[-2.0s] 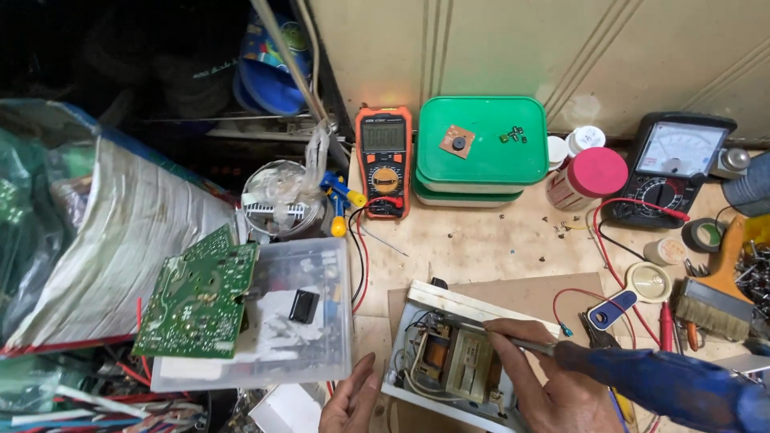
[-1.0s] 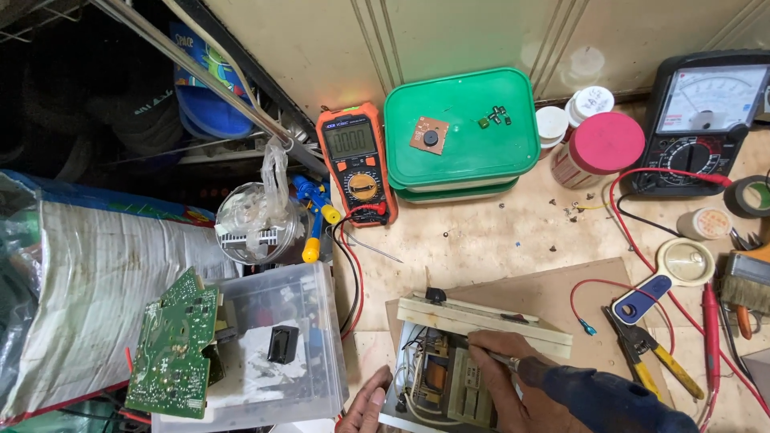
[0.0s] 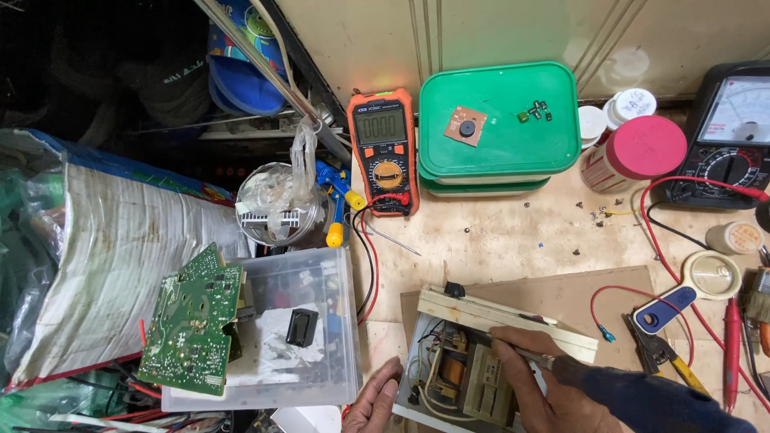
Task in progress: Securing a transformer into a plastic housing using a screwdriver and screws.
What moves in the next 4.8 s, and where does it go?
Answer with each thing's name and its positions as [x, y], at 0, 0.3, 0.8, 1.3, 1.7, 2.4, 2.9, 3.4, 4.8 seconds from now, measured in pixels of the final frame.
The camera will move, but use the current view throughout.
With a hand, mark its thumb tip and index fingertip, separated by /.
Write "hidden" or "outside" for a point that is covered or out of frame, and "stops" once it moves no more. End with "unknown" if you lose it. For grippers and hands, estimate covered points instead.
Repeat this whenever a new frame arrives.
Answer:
long screwdriver with dark blue handle: [567, 369] [563, 371] [528, 366] [497, 356] [480, 389] [464, 409] [468, 419] [473, 429] hidden
left hand: [389, 391]/[396, 367] [390, 392]/[397, 367] [395, 394]/[400, 372] outside/[387, 396] outside/[494, 397] [465, 423]/[455, 376] outside/[431, 356] outside [493, 408]/[460, 336]
right hand: [506, 355]/[501, 340] [506, 355]/[500, 342] [487, 359]/[484, 344] [463, 363]/[468, 353] [533, 405]/[520, 353] outside/[465, 427] [456, 415]/[466, 391] outside/[449, 395] [452, 392]/[493, 368]

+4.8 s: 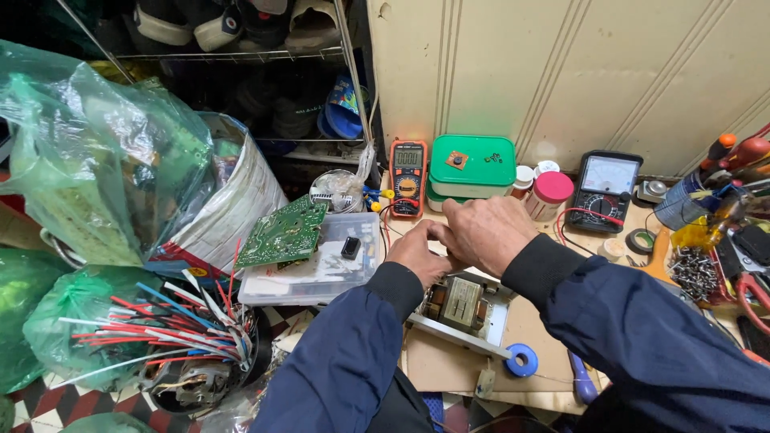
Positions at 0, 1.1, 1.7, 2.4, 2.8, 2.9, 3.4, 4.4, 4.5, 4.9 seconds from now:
left hand: [462, 262]/[448, 237] [451, 269]/[440, 244] [454, 257]/[448, 246] [457, 256]/[451, 236] [456, 254]/[451, 240] [459, 258]/[452, 239] [456, 256]/[453, 243] [446, 269]/[447, 261] [441, 268]/[447, 255] [421, 235]/[426, 218]
right hand: [444, 232]/[464, 225] [439, 240]/[451, 228] [450, 234]/[457, 224] [439, 231]/[464, 227] [446, 237]/[452, 225] [445, 236]/[456, 223] [448, 243]/[448, 229] [444, 252]/[443, 220] [447, 253]/[446, 214] [446, 242]/[449, 214]

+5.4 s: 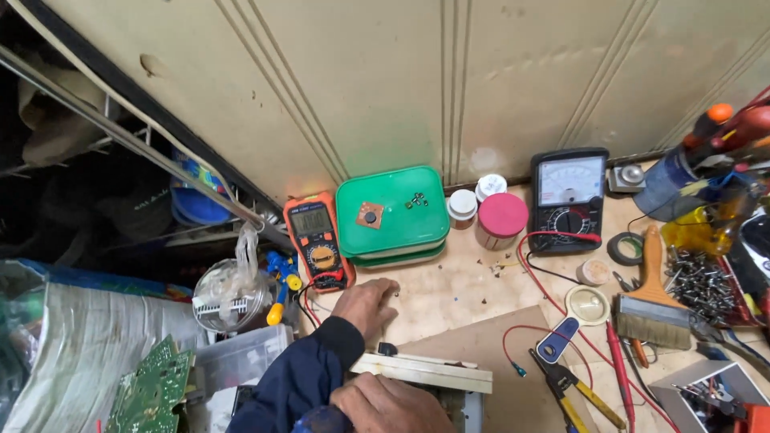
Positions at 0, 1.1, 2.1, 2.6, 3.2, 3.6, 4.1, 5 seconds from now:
long screwdriver with dark blue handle: [322, 422] [360, 388] [479, 411] [508, 414] [530, 413] [543, 416] [546, 428] outside
small metal screw: [396, 293] hidden [326, 415] [326, 422] [343, 429] [354, 427] [356, 432] outside
left hand: [388, 313]/[393, 290] outside/[282, 428] [286, 432]/[303, 418] outside/[300, 432] outside/[326, 430] outside outside outside
right hand: [338, 413]/[338, 403] [364, 407]/[368, 395] [444, 413]/[434, 432] [472, 416]/[466, 429] [489, 424]/[481, 405] [504, 421]/[488, 405] [514, 426]/[494, 414] outside

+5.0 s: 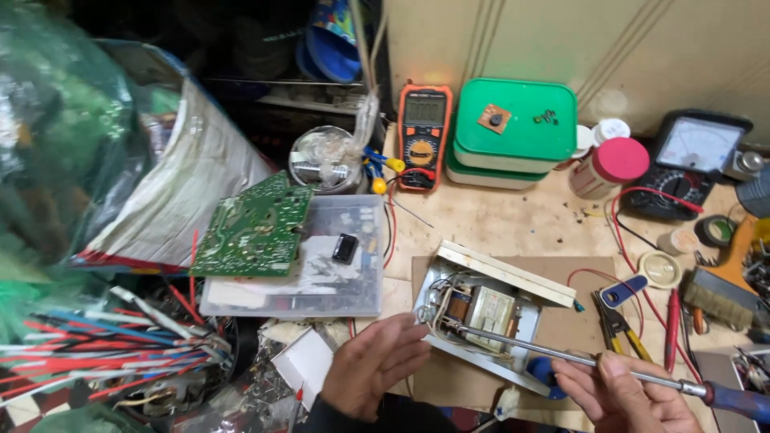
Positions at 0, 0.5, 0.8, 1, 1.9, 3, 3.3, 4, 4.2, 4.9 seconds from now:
long screwdriver with dark blue handle: [668, 382] [668, 400] [621, 426] [613, 430] [580, 426] [538, 390] [518, 412] [527, 386] [532, 406] [532, 408]
left hand: [391, 329]/[411, 320] [417, 387]/[433, 373] [421, 370]/[435, 355] [437, 387]/[447, 367] [369, 388]/[378, 396] [367, 383]/[382, 381] [374, 378]/[388, 381] [381, 378]/[390, 378] [380, 373]/[391, 373] [382, 371]/[394, 371]
right hand: [617, 369]/[604, 359] [600, 387]/[600, 379] [564, 400]/[549, 389] [546, 398]/[535, 384] [558, 424]/[552, 408] [494, 368]/[493, 355] [492, 394]/[484, 375] [488, 364]/[483, 354] [487, 380]/[486, 372] [481, 378]/[480, 373]

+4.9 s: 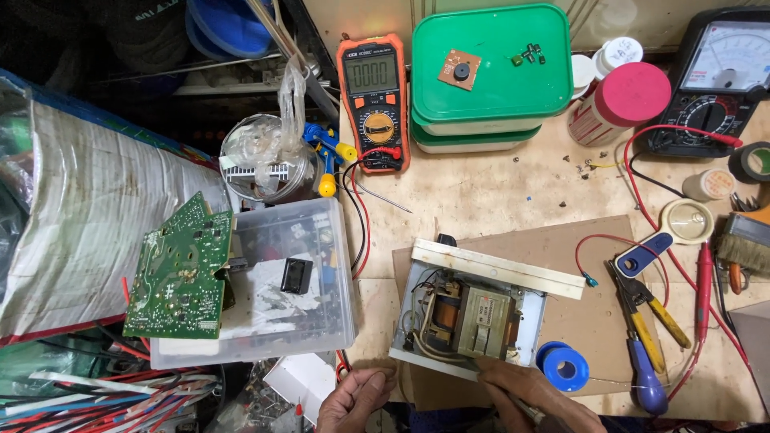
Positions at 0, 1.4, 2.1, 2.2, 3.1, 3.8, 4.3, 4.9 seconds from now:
long screwdriver with dark blue handle: [544, 421] outside [307, 311] [333, 298] [388, 294] [392, 294] stops
small screwdriver with purple-blue handle: [640, 360] [640, 360] [640, 360] [640, 360] hidden [486, 376] [492, 381] [486, 379]
left hand: [376, 382]/[390, 376] [352, 397]/[356, 382] [301, 404]/[298, 384] [312, 400]/[307, 386] [371, 366]/[371, 338] [383, 365]/[383, 344] stops
right hand: [483, 389]/[480, 385] outside outside outside unknown

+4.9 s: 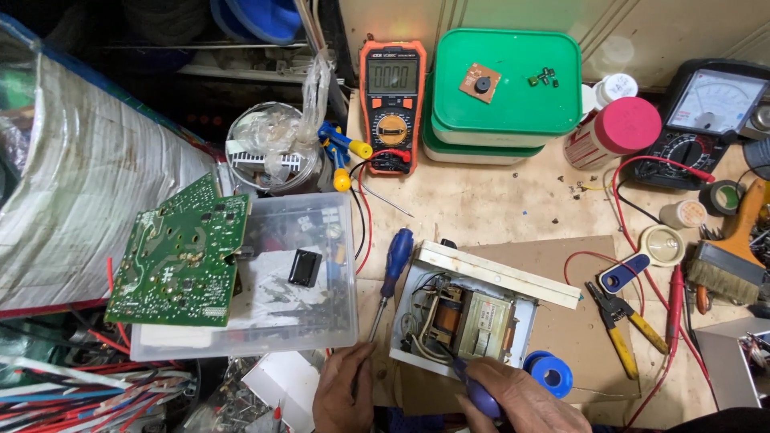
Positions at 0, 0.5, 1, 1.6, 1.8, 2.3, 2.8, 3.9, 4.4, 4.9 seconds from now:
long screwdriver with dark blue handle: [385, 297] [383, 297] [384, 297] [383, 298] [384, 299] [380, 300] [382, 302] hidden outside outside
small screwdriver with purple-blue handle: [473, 386] [479, 393] [470, 392] [484, 394] [475, 394] [466, 392] [469, 393] [665, 352] [722, 382] [722, 382]
right hand: [465, 398]/[470, 369] [469, 415]/[475, 385] [468, 410]/[467, 377] [479, 409]/[492, 376] [472, 411]/[478, 377] [466, 416]/[476, 378] [462, 414]/[469, 378] [693, 387]/[701, 362] unknown

